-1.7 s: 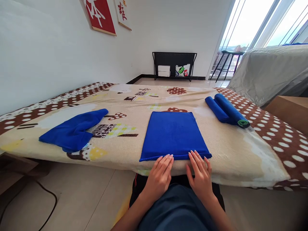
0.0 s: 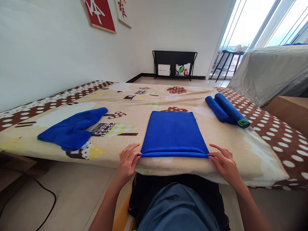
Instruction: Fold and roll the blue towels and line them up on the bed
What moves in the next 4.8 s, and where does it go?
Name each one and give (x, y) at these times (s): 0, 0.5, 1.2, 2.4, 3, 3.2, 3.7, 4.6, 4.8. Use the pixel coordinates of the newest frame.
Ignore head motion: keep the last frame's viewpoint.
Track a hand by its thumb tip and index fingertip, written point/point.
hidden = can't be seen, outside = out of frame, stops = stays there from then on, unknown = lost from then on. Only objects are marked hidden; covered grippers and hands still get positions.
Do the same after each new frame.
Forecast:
left hand: (138, 157)/(141, 155) (145, 155)/(146, 149) (164, 162)/(172, 151) (150, 149)/(152, 140) (145, 157)/(152, 150) (146, 151)/(150, 147) (144, 151)/(150, 144) (175, 147)/(177, 141) (166, 143)/(165, 135)
right hand: (211, 158)/(208, 156) (207, 155)/(204, 151) (185, 162)/(181, 151) (197, 150)/(196, 140) (206, 157)/(201, 151) (206, 154)/(203, 149) (207, 151)/(202, 147) (178, 148)/(174, 141) (185, 142)/(184, 136)

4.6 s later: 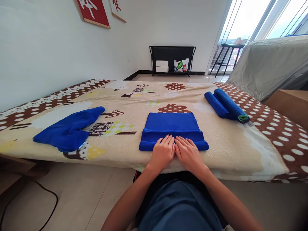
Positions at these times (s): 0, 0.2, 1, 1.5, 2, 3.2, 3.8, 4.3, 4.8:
left hand: (174, 145)/(176, 138) (165, 141)/(164, 133) (142, 150)/(149, 144) (143, 149)/(148, 145) (149, 146)/(154, 142) (163, 141)/(163, 136) (175, 143)/(175, 137) (150, 142)/(153, 139) (152, 123)/(150, 120)
right hand: (177, 145)/(173, 139) (184, 140)/(183, 133) (205, 150)/(201, 144) (206, 147)/(203, 144) (202, 147)/(196, 142) (185, 142)/(185, 135) (178, 142)/(175, 139) (195, 140)/(194, 135) (192, 122)/(194, 121)

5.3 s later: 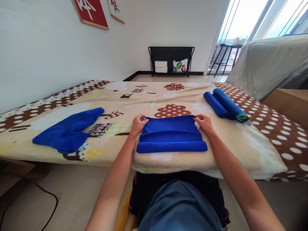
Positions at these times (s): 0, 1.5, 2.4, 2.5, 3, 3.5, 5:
blue towel with white tag: (171, 135) (171, 135) (171, 135) (171, 135) (171, 133) (171, 140) (172, 141)
left hand: (149, 120)/(147, 119) (154, 126)/(161, 121) (149, 151)/(155, 143) (148, 157)/(155, 148) (143, 147)/(148, 141) (138, 153)/(141, 146) (144, 154)/(151, 147)
right hand: (193, 117)/(194, 118) (182, 124)/(178, 123) (197, 149)/(190, 141) (199, 154)/(190, 146) (199, 145)/(194, 140) (205, 149)/(200, 145) (204, 153)/(196, 147)

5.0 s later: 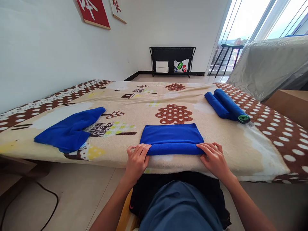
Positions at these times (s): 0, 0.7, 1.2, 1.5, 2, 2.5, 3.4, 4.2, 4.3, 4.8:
left hand: (145, 154)/(152, 147) (168, 158)/(175, 147) (164, 151)/(166, 142) (158, 146)/(161, 141) (167, 139)/(165, 135) (147, 141)/(150, 134) (138, 149)/(143, 141) (162, 146)/(164, 135) (157, 146)/(159, 136) (146, 145)/(147, 136)
right hand: (206, 153)/(197, 147) (185, 159)/(176, 148) (187, 150)/(184, 141) (191, 147)/(187, 140) (182, 138)/(181, 135) (197, 144)/(196, 133) (207, 150)/(204, 147) (184, 145)/(181, 134) (188, 145)/(185, 134) (199, 145)/(196, 134)

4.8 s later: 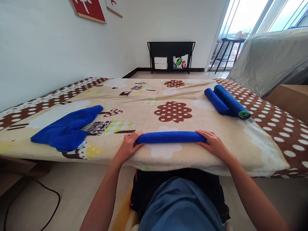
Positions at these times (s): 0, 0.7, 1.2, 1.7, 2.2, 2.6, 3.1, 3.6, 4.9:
blue towel with white tag: (171, 137) (187, 137) (196, 108) (196, 111) (211, 109) (219, 99) (220, 88) (218, 98) (217, 97)
left hand: (144, 143)/(145, 134) (151, 155)/(151, 147) (183, 150)/(179, 140) (184, 154)/(180, 141) (184, 154)/(181, 142) (184, 154)/(181, 143) (182, 154)/(179, 144) (180, 152)/(179, 144) (179, 150)/(179, 143)
right hand: (198, 142)/(195, 131) (214, 127)/(214, 119) (186, 81)/(193, 71) (182, 81)/(195, 74) (202, 75)/(215, 67) (216, 63)/(229, 58) (226, 89)/(233, 84) (225, 103)/(231, 98) (219, 101)/(228, 97)

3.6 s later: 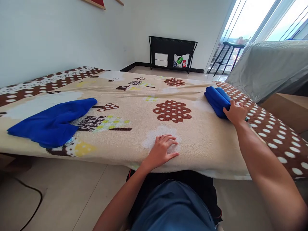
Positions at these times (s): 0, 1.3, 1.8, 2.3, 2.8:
left hand: (179, 155)/(178, 146) (178, 152)/(178, 145) (175, 150)/(178, 144) stops
right hand: (224, 107)/(231, 102) (219, 104)/(228, 100) (230, 103)/(235, 105) unknown

